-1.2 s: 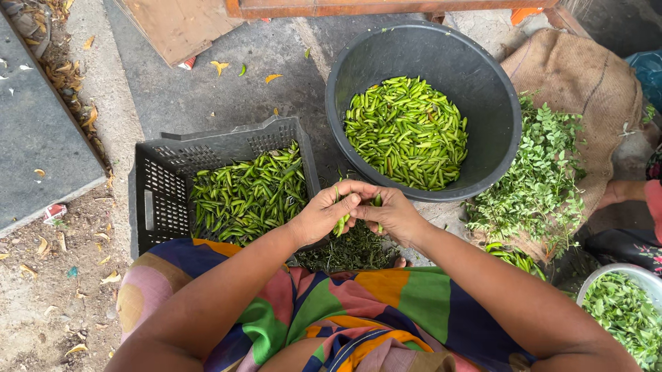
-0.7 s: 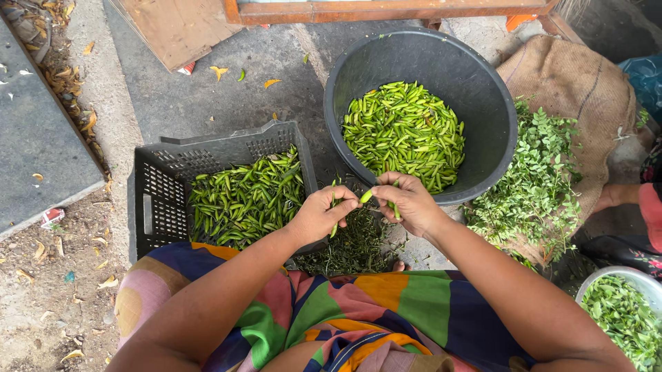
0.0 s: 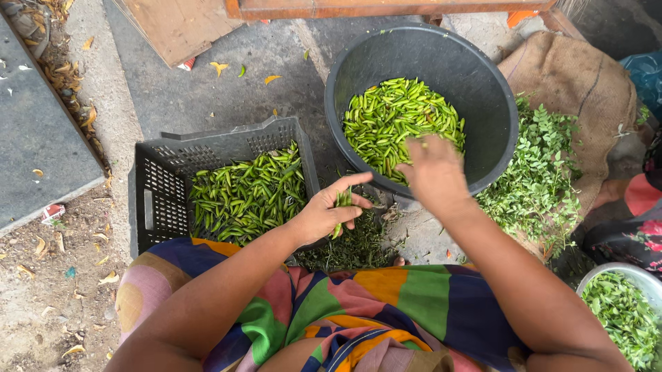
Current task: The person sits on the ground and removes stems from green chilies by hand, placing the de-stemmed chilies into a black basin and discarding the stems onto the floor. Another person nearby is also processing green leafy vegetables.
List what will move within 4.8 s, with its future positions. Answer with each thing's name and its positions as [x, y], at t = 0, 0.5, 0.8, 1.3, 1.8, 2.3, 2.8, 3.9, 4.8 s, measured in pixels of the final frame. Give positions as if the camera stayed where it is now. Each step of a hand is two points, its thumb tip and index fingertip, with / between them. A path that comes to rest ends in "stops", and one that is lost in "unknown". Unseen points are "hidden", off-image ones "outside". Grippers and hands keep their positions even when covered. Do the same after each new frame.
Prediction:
bunch of green chilies: [341, 210] [333, 208] [329, 203] [341, 216] [339, 210] [332, 197] [340, 214] [322, 208] [348, 214]
left hand: [357, 212]/[366, 178] [348, 199]/[359, 180] [338, 179]/[355, 182] [345, 187]/[358, 200] [341, 186]/[356, 192] [332, 178]/[345, 177] [343, 189]/[354, 194] [332, 197]/[334, 195] [345, 187]/[364, 185]
right hand: [395, 174]/[400, 157] [369, 188]/[368, 189] [383, 168]/[382, 175] [349, 200]/[352, 208] [347, 194]/[347, 195] [376, 178]/[385, 177] [345, 201]/[342, 198] [347, 186]/[345, 187] [350, 206]/[356, 216]

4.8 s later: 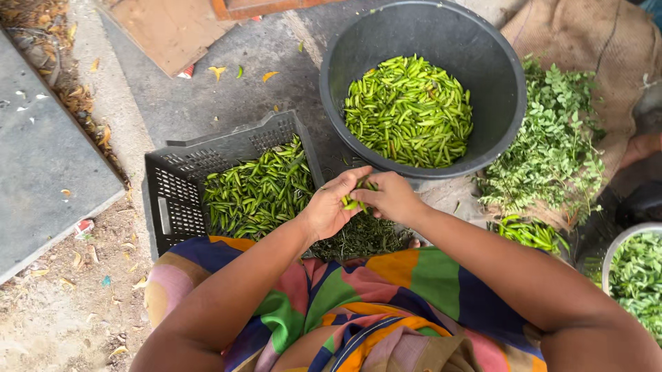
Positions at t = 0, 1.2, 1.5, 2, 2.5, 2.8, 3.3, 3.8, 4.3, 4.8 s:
bunch of green chilies: [354, 200] [355, 201] [399, 180] hidden hidden hidden hidden hidden hidden hidden
small pale green chili: hidden hidden hidden [352, 190] [341, 206] [340, 212] [310, 207] [321, 189] [352, 206] hidden
left hand: [348, 174]/[368, 170] [357, 185]/[367, 163] [353, 191]/[359, 177] [360, 191]/[369, 182] [352, 179]/[366, 180] [349, 183]/[366, 191] [320, 196]/[325, 190] [317, 197]/[326, 175] [346, 209]/[358, 184] [375, 213]/[386, 192]
right hand: [355, 193]/[363, 202] [356, 197]/[359, 193] [383, 163]/[389, 165] [435, 118]/[442, 114] [366, 209]/[350, 201] [360, 210]/[357, 204] [360, 161]/[363, 161] [396, 174]/[398, 159] [358, 209]/[347, 198] [388, 218]/[384, 212]

